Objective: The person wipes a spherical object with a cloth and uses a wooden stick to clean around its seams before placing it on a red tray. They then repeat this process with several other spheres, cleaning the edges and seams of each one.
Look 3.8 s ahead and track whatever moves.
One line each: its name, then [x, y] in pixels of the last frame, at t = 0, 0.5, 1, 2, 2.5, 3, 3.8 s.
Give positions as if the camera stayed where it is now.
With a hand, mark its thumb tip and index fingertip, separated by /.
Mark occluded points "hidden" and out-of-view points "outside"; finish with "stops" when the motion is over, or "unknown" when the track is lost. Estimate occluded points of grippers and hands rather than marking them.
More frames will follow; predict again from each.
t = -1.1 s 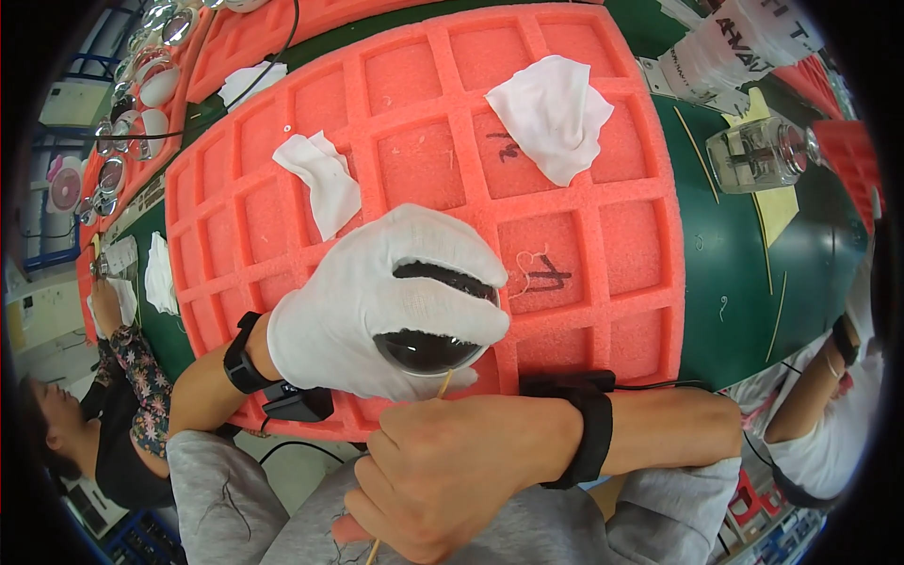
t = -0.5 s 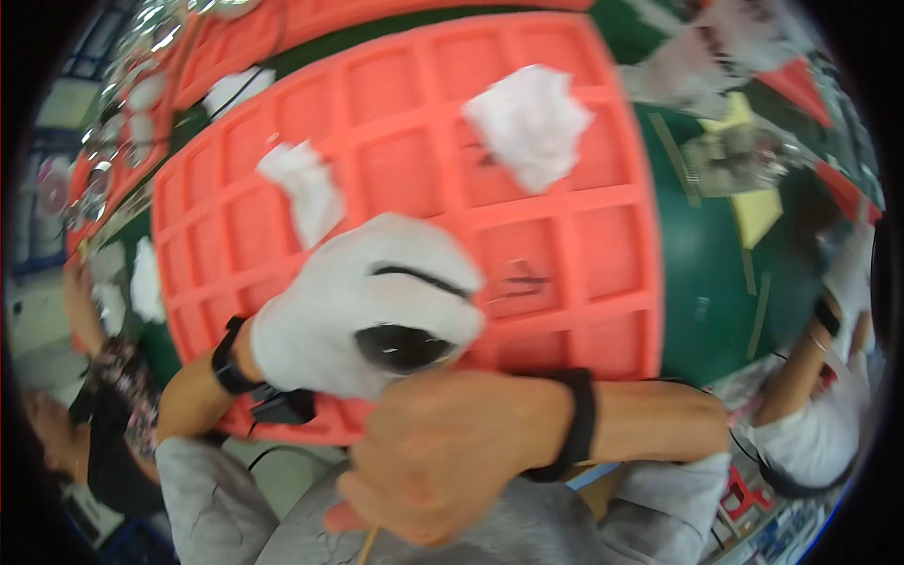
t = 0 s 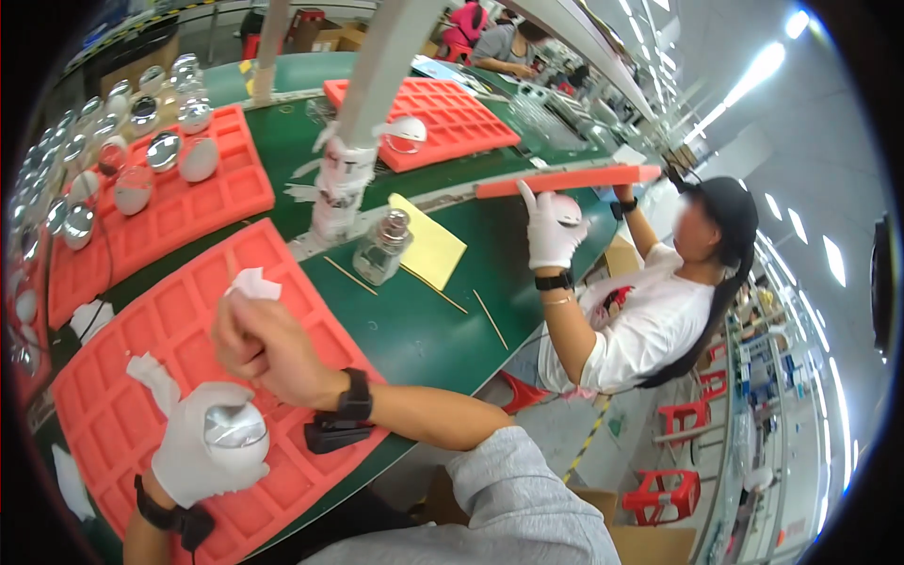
thin wooden stick: [236, 353] [224, 349] [197, 363] [223, 406] [221, 371] [221, 423] [228, 432]
left hand: [256, 460]/[227, 401] [265, 468]/[236, 402] [263, 449]/[241, 424] [258, 440]/[239, 427] [262, 445]/[240, 425] [264, 451]/[245, 423] [261, 442]/[241, 410]
right hand: [226, 312]/[240, 356] [220, 284]/[238, 348] [192, 294]/[224, 377] [209, 359]/[246, 423] [220, 334]/[256, 401] [201, 434]/[254, 436] [204, 399]/[249, 431]

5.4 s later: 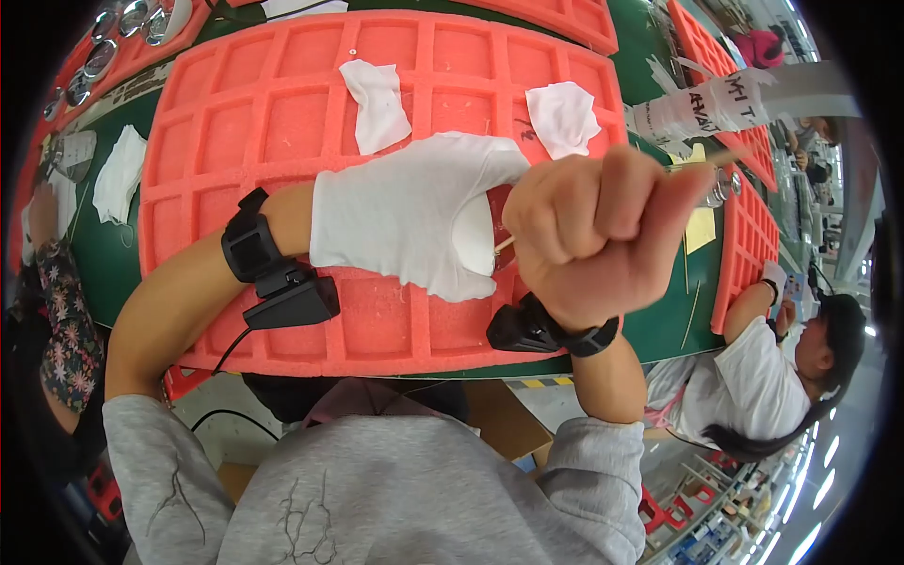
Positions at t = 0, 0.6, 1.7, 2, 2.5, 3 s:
white and chrome sphere: [483, 233] [483, 233] [482, 229] [453, 231] [459, 227] [457, 191]
thin wooden stick: [621, 198] [622, 192] [561, 225] [513, 204] [508, 205] [497, 173]
left hand: [482, 264]/[494, 211] [484, 261]/[496, 212] [471, 268]/[510, 210] [459, 269]/[512, 216] [461, 255]/[490, 183] [467, 257]/[474, 178]
right hand: [719, 176]/[613, 239] [721, 178]/[616, 246] [587, 186]/[570, 229] [469, 240]/[482, 208] [493, 243]/[513, 236] [488, 225]/[504, 209]

